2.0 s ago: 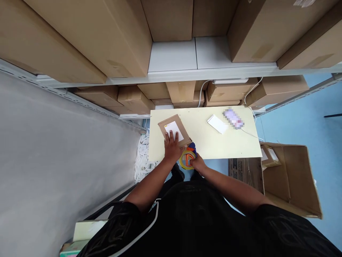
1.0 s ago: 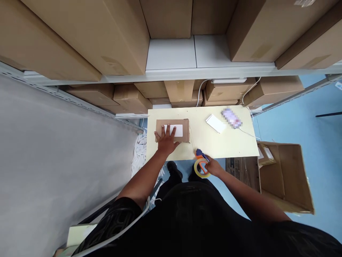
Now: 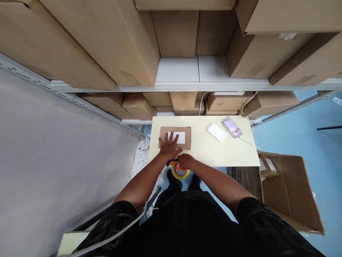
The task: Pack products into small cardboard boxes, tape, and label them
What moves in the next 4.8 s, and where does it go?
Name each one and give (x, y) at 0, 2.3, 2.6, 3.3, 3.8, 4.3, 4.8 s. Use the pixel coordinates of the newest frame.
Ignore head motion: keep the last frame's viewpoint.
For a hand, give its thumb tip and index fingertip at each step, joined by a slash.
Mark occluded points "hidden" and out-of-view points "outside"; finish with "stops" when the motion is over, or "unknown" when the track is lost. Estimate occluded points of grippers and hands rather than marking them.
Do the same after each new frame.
small flat cardboard box: (175, 138) (177, 138) (179, 142) (183, 141) (179, 140) stops
tape dispenser with yellow tape roll: (180, 168) (189, 67) stops
left hand: (182, 148)/(177, 134) (163, 153)/(163, 143) (164, 152)/(162, 143) (181, 139)/(184, 133) (220, 140)/(221, 138) (217, 136)/(218, 138) (217, 130)/(213, 125)
right hand: (183, 168)/(179, 162) (187, 147)/(188, 146) (195, 141)/(193, 142) (209, 150)/(208, 152) (223, 158)/(220, 159) (224, 155)/(222, 156) (223, 147)/(220, 147)

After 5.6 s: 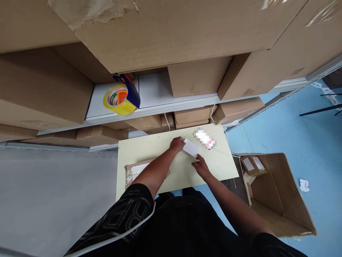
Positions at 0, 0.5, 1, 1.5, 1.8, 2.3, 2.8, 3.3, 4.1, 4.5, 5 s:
white adhesive label: (191, 148) (194, 150) (202, 159) (211, 165) (194, 157) (113, 215) outside hidden outside outside outside
left hand: (184, 143)/(183, 143) (191, 150)/(191, 150) (194, 152)/(198, 146) (195, 149)/(196, 149) (181, 155)/(180, 159) (85, 247)/(102, 235) unknown
right hand: (193, 162)/(196, 154) (199, 159)/(199, 159) (208, 159)/(208, 165) (218, 167)/(217, 174) (204, 158)/(203, 163) (108, 237)/(82, 216) outside unknown

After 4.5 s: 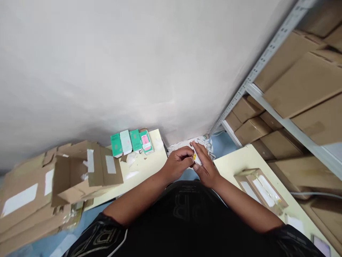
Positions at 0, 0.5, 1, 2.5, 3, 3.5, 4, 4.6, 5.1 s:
white adhesive label: (197, 157) (222, 180) (273, 193) (291, 171) (290, 183) (300, 194) (282, 188) (264, 184) (263, 185)
left hand: (195, 159)/(193, 163) (223, 174)/(224, 178) (271, 188)/(273, 192) (206, 131)/(203, 130) (282, 164)/(269, 169) (296, 180)/(281, 176) (274, 175)/(268, 175) (258, 175)/(256, 173) (256, 176)/(252, 170)
right hand: (194, 167)/(193, 142) (221, 180)/(219, 159) (283, 188)/(279, 190) (314, 187)/(304, 188) (321, 209)/(322, 206) (319, 210)/(321, 205) (297, 203)/(291, 207) (272, 197)/(272, 198) (278, 203)/(275, 200)

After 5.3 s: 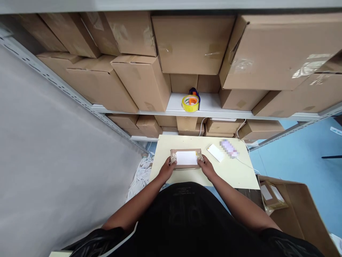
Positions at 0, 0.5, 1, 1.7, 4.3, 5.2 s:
small flat cardboard box: (186, 158) (185, 158) (258, 184) outside hidden hidden
white adhesive label: (186, 158) (189, 156) (246, 175) outside hidden hidden
left hand: (176, 161)/(174, 156) (173, 156)/(175, 151) (229, 166)/(228, 158) outside outside outside
right hand: (198, 159)/(199, 154) (208, 162)/(207, 159) (273, 197)/(264, 188) outside outside/(128, 251) outside

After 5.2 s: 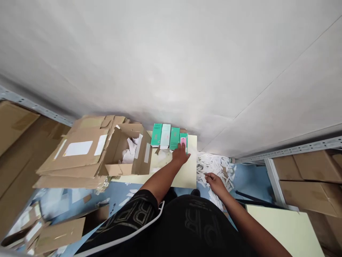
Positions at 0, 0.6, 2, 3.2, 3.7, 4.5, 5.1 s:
green and pink product box: (183, 142) (186, 150) (183, 174) (181, 176) (238, 205) outside outside
left hand: (190, 154)/(184, 144) (185, 158)/(181, 147) (180, 174)/(178, 166) (180, 184)/(185, 173) (213, 198)/(219, 184) outside outside
right hand: (206, 176)/(204, 177) (203, 177)/(202, 179) (184, 182)/(186, 163) (182, 180)/(186, 169) (227, 207)/(242, 200) outside outside

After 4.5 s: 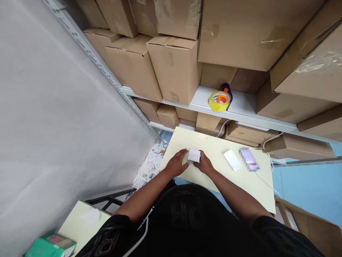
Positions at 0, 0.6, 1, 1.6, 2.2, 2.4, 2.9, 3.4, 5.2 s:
green and pink product box: (194, 156) (192, 151) (193, 153) (191, 155) (196, 154) (193, 154) (192, 155) (192, 155) (212, 168)
shiny silver-topped product: hidden hidden hidden (191, 156) (194, 156) (192, 156) (192, 158) (191, 157) (187, 149)
left hand: (188, 164)/(189, 152) (190, 145)/(190, 142) (190, 154)/(193, 149) (185, 155)/(189, 155) (194, 161)/(191, 154) (191, 158)/(191, 152) (188, 160)/(189, 154) (189, 163)/(192, 156) (187, 153)/(189, 146)
right hand: (194, 163)/(196, 152) (189, 160)/(196, 149) (190, 158)/(195, 149) (197, 158)/(196, 152) (190, 164)/(195, 155) (190, 164)/(194, 156) (189, 164)/(192, 158) (188, 165)/(192, 156) (213, 171)/(217, 160)

